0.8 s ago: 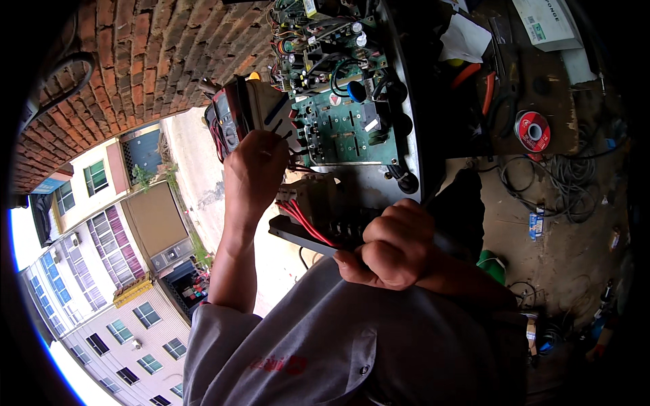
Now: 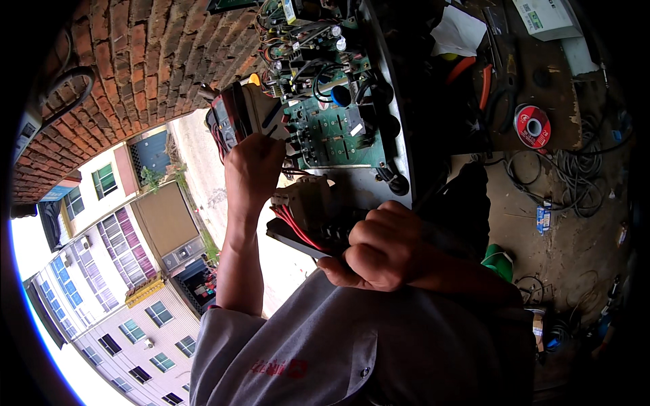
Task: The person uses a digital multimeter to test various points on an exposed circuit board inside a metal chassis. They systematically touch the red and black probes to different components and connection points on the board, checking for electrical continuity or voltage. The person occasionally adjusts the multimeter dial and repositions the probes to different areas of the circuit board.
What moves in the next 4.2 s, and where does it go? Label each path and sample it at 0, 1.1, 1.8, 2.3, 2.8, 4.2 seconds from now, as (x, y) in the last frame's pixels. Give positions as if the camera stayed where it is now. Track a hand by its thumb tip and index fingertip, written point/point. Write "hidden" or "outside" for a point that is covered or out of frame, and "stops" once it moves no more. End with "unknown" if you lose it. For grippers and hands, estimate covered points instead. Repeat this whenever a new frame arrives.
gray metal chassis end panel: (313, 247) (314, 248) (313, 248) (300, 249) (317, 238) (354, 224)
left hand: (278, 143)/(272, 145) (271, 136)/(267, 135) (276, 129)/(275, 130) (287, 121)/(284, 127) (257, 185)/(262, 179) (261, 175)/(323, 167)
right hand: (325, 260)/(370, 262) (325, 260)/(372, 263) (325, 261)/(373, 265) (335, 248)/(369, 253) (364, 246)/(385, 218) (491, 298)/(490, 299)

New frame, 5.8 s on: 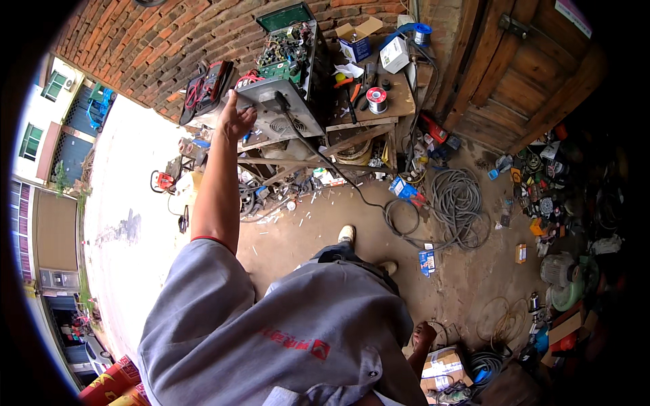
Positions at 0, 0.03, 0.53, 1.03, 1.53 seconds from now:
left hand: (231, 88)/(245, 108) (231, 91)/(247, 109) (239, 108)/(251, 114) (258, 146)/(269, 154) (335, 221)/(327, 226)
right hand: (424, 321)/(420, 327) (425, 322)/(421, 328) (419, 334)/(415, 339) (422, 322)/(417, 325) (465, 290)/(464, 290)

